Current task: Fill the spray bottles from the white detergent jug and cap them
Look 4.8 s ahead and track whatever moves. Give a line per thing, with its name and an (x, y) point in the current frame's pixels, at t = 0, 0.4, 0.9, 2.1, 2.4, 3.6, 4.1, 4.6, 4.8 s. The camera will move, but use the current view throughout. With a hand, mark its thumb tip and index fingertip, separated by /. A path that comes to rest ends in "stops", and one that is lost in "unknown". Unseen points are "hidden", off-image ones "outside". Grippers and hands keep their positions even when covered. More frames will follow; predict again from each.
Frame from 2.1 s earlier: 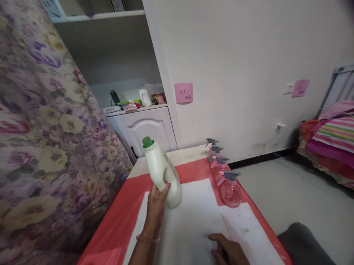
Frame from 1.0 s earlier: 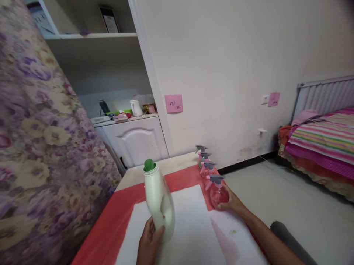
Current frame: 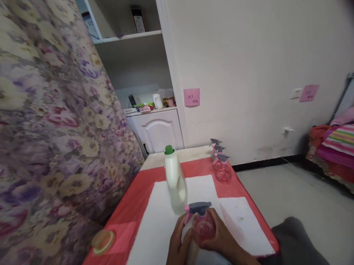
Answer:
grey and pink spray head with tube: (198, 208) (198, 210) (196, 208) (196, 207) (196, 207) (202, 209) (200, 209) (195, 197) (187, 199)
left hand: (190, 229)/(189, 215) (199, 230)/(195, 216) (200, 221)/(198, 208) (199, 229)/(193, 215) (203, 225)/(197, 212) (207, 225)/(200, 207) (202, 215)/(203, 203) (200, 204)/(194, 195) (192, 204)/(187, 196)
right hand: (205, 245)/(203, 211) (201, 241)/(202, 211) (199, 232)/(202, 209) (205, 227)/(206, 208) (201, 221)/(202, 203) (202, 213)/(196, 209) (204, 239)/(202, 208) (207, 243)/(202, 209) (206, 242)/(202, 210)

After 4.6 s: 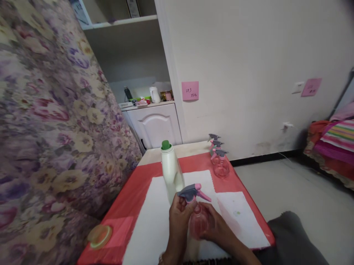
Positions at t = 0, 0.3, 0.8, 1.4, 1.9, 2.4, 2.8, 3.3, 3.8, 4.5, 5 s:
clear pink spray bottle body: (199, 222) (198, 222) (199, 221) (198, 225) (198, 225) (199, 225) (196, 224) (195, 185) (181, 147) (177, 143) (176, 142)
grey and pink spray head with tube: (191, 193) (183, 195) (176, 203) (140, 183) (147, 191) stops
left hand: (196, 200)/(191, 191) (188, 201)/(184, 192) (182, 204)/(181, 191) (140, 184)/(142, 172) (146, 190)/(146, 191) (146, 196)/(150, 187) (156, 209)/(159, 201) stops
right hand: (203, 237)/(199, 204) (203, 236)/(199, 205) (202, 237)/(199, 205) (200, 236)/(199, 208) (198, 228)/(198, 209) (200, 236)/(200, 207) (196, 234)/(196, 208) (196, 198)/(196, 172) (187, 156)/(180, 139) (187, 148)/(174, 134) (186, 146)/(173, 134)

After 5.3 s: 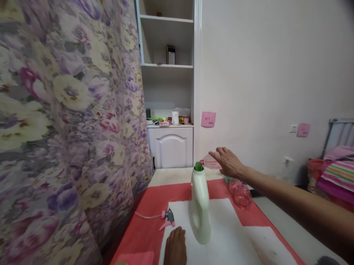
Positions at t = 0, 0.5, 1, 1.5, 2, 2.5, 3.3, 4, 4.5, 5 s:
clear pink spray bottle body: (213, 161) (213, 160) (214, 159) (214, 159) (214, 159) (213, 159) (211, 158) (208, 157) stops
right hand: (222, 166)/(210, 153) (224, 163)/(210, 153) (226, 162)/(211, 152) (226, 160)/(211, 151) (226, 160)/(210, 152) (224, 159)/(208, 152) (223, 157)/(206, 151) (212, 155)/(202, 152) (206, 156)/(200, 154) (210, 157)/(201, 155)

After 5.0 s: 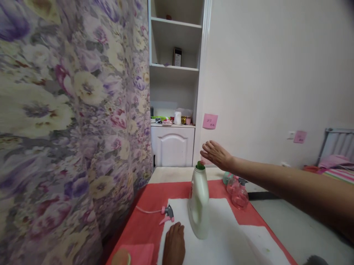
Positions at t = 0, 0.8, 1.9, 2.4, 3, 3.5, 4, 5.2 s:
clear pink spray bottle body: (209, 156) (230, 197) hidden (232, 252) (232, 251) (232, 251) (234, 254) (236, 258)
grey and pink spray head with tube: (169, 212) (169, 212) (170, 212) (171, 198) (217, 197) (225, 202) (230, 220) (228, 230)
left hand: (175, 238)/(182, 227) (178, 235)/(182, 228) (172, 210)/(174, 208) (174, 195)/(173, 193) (236, 198)/(230, 190) (243, 201)/(235, 196) (245, 222)/(237, 216) (240, 236)/(237, 227)
right hand: (212, 157)/(204, 154) (229, 209)/(228, 188) unknown

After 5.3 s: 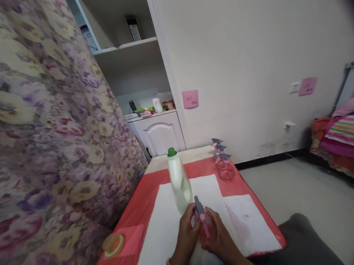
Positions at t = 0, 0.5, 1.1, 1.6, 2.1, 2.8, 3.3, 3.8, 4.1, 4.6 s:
left hand: (203, 217)/(203, 208) (203, 217)/(202, 203) (201, 220)/(197, 202) (202, 219)/(200, 209) (202, 219)/(200, 208) (197, 210)/(201, 202) (190, 208)/(201, 203) (202, 210)/(193, 191) (203, 214)/(192, 193) (206, 230)/(196, 201)
right hand: (207, 239)/(208, 209) (201, 216)/(197, 206) (202, 216)/(203, 213) (201, 215)/(196, 212) (203, 217)/(204, 214) (198, 215)/(204, 213) (198, 216)/(199, 210) (197, 216)/(202, 212) (196, 215)/(199, 213) (201, 217)/(201, 217)

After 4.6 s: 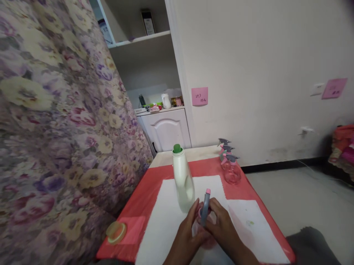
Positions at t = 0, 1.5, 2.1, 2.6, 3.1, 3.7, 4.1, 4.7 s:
left hand: (208, 231)/(199, 200) (204, 224)/(204, 208) (206, 204)/(204, 212) (206, 205)/(205, 213) stops

